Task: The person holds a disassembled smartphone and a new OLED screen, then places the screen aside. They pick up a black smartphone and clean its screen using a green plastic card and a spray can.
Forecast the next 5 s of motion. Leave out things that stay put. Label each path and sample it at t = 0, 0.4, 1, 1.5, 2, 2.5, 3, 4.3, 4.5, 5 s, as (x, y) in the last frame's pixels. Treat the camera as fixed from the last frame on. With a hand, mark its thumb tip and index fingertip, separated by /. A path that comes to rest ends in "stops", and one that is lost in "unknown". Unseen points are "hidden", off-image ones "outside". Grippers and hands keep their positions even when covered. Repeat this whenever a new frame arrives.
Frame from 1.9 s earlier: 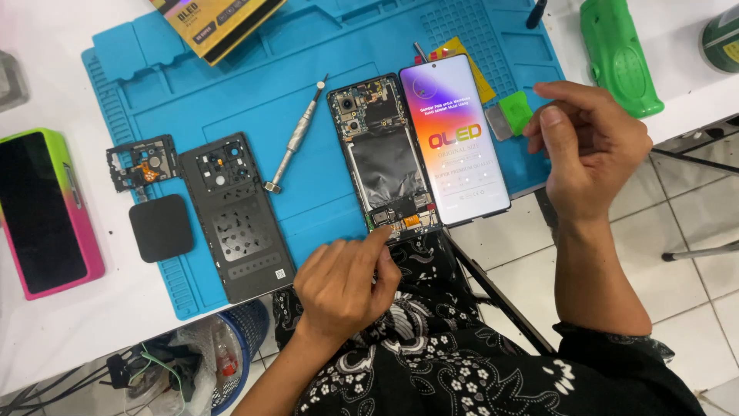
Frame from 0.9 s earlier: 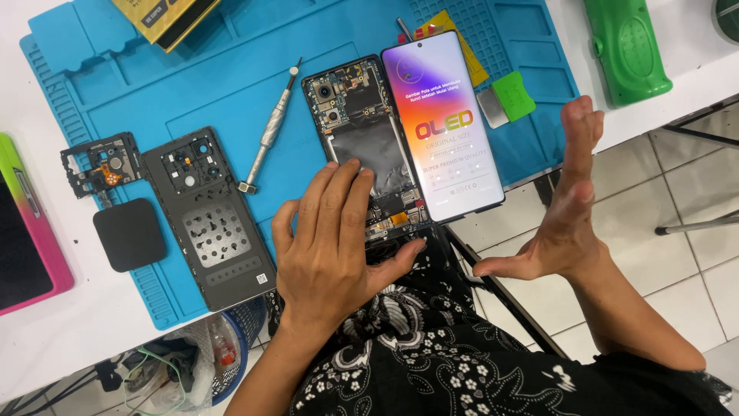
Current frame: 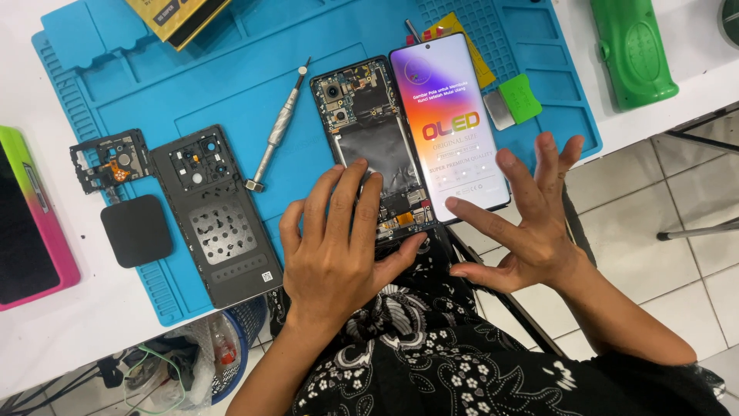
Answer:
right hand: (451, 275)/(447, 203) (468, 270)/(476, 192) (539, 216)/(586, 130) (506, 233)/(497, 131) (480, 248)/(439, 123) (488, 244)/(445, 122) (492, 257)/(449, 128) (485, 258)/(450, 140) (481, 259)/(453, 137) (474, 258)/(449, 137)

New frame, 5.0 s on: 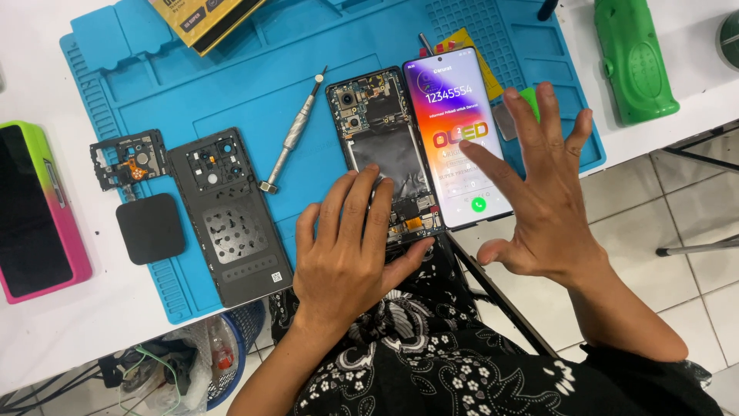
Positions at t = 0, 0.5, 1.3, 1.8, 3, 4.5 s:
right hand: (483, 261)/(460, 144) (496, 258)/(479, 145) (462, 271)/(441, 154) (479, 261)/(465, 143) (499, 270)/(489, 164) (508, 285)/(493, 178)

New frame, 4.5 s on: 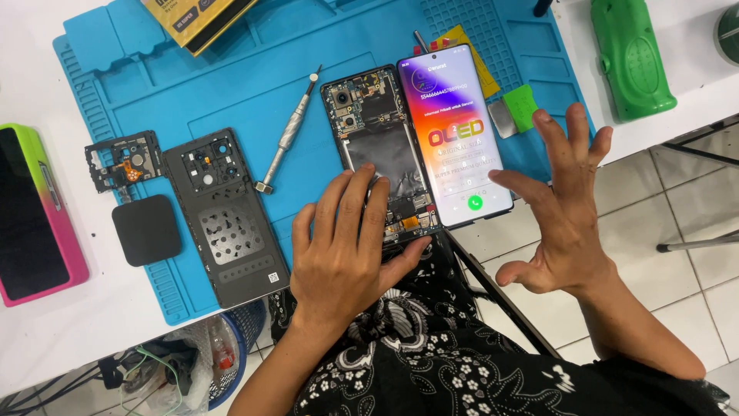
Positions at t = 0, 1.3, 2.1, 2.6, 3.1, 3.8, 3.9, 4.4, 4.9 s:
right hand: (505, 284)/(489, 176) (456, 231)/(462, 205) (472, 222)/(502, 198) (476, 221)/(505, 196) (480, 217)/(501, 197) (479, 216)/(502, 193) (478, 217)/(500, 196) (477, 248)/(493, 164) (444, 263)/(433, 158)

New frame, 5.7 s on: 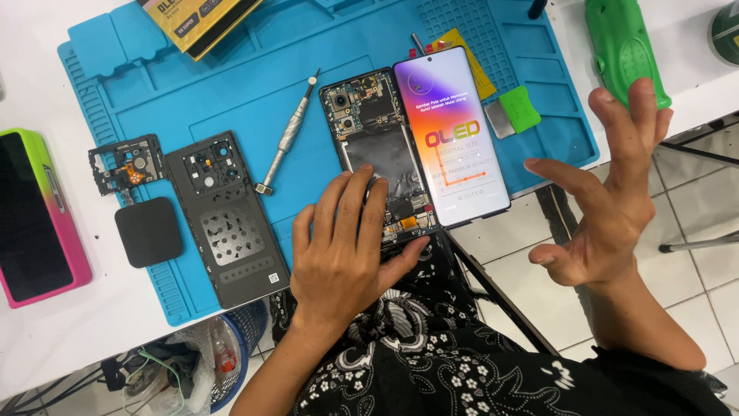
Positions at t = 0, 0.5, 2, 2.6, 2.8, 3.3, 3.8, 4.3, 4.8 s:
right hand: (544, 258)/(529, 168) (449, 251)/(436, 145) (451, 245)/(431, 142) (463, 294)/(438, 182) (465, 297)/(439, 189) (555, 278)/(522, 171) (532, 273)/(501, 199) (515, 270)/(490, 198) (482, 299)/(459, 201)

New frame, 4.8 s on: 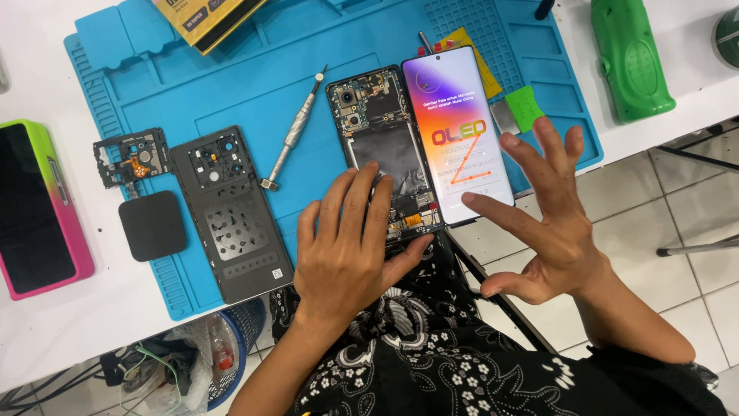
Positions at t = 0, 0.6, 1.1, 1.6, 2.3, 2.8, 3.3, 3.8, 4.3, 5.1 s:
right hand: (487, 296)/(464, 199) (520, 258)/(507, 169) (482, 265)/(475, 206) (486, 274)/(478, 193) (516, 264)/(508, 181) (504, 270)/(496, 185) (509, 280)/(497, 185) (483, 290)/(455, 210) (531, 270)/(512, 173) (567, 172)/(497, 97)

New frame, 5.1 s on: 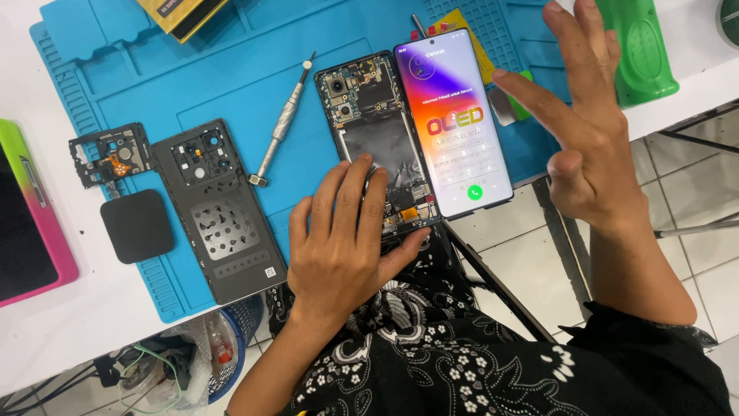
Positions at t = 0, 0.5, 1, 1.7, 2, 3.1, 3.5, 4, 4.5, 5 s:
left hand: (430, 224)/(380, 171) (429, 225)/(379, 172) (430, 225)/(380, 172) (431, 225)/(382, 172) (430, 225)/(382, 172) (430, 224)/(379, 172) (430, 223)/(380, 173) (426, 229)/(375, 173) (422, 228)/(366, 179) (421, 230)/(365, 181)
right hand: (569, 162)/(494, 82) (595, 209)/(511, 125) (594, 254)/(502, 183) (569, 206)/(501, 142) (539, 238)/(478, 160) (558, 261)/(487, 179) (574, 302)/(480, 195) (502, 180)/(492, 120) (418, 102)/(398, 100) (403, 101)/(391, 106)

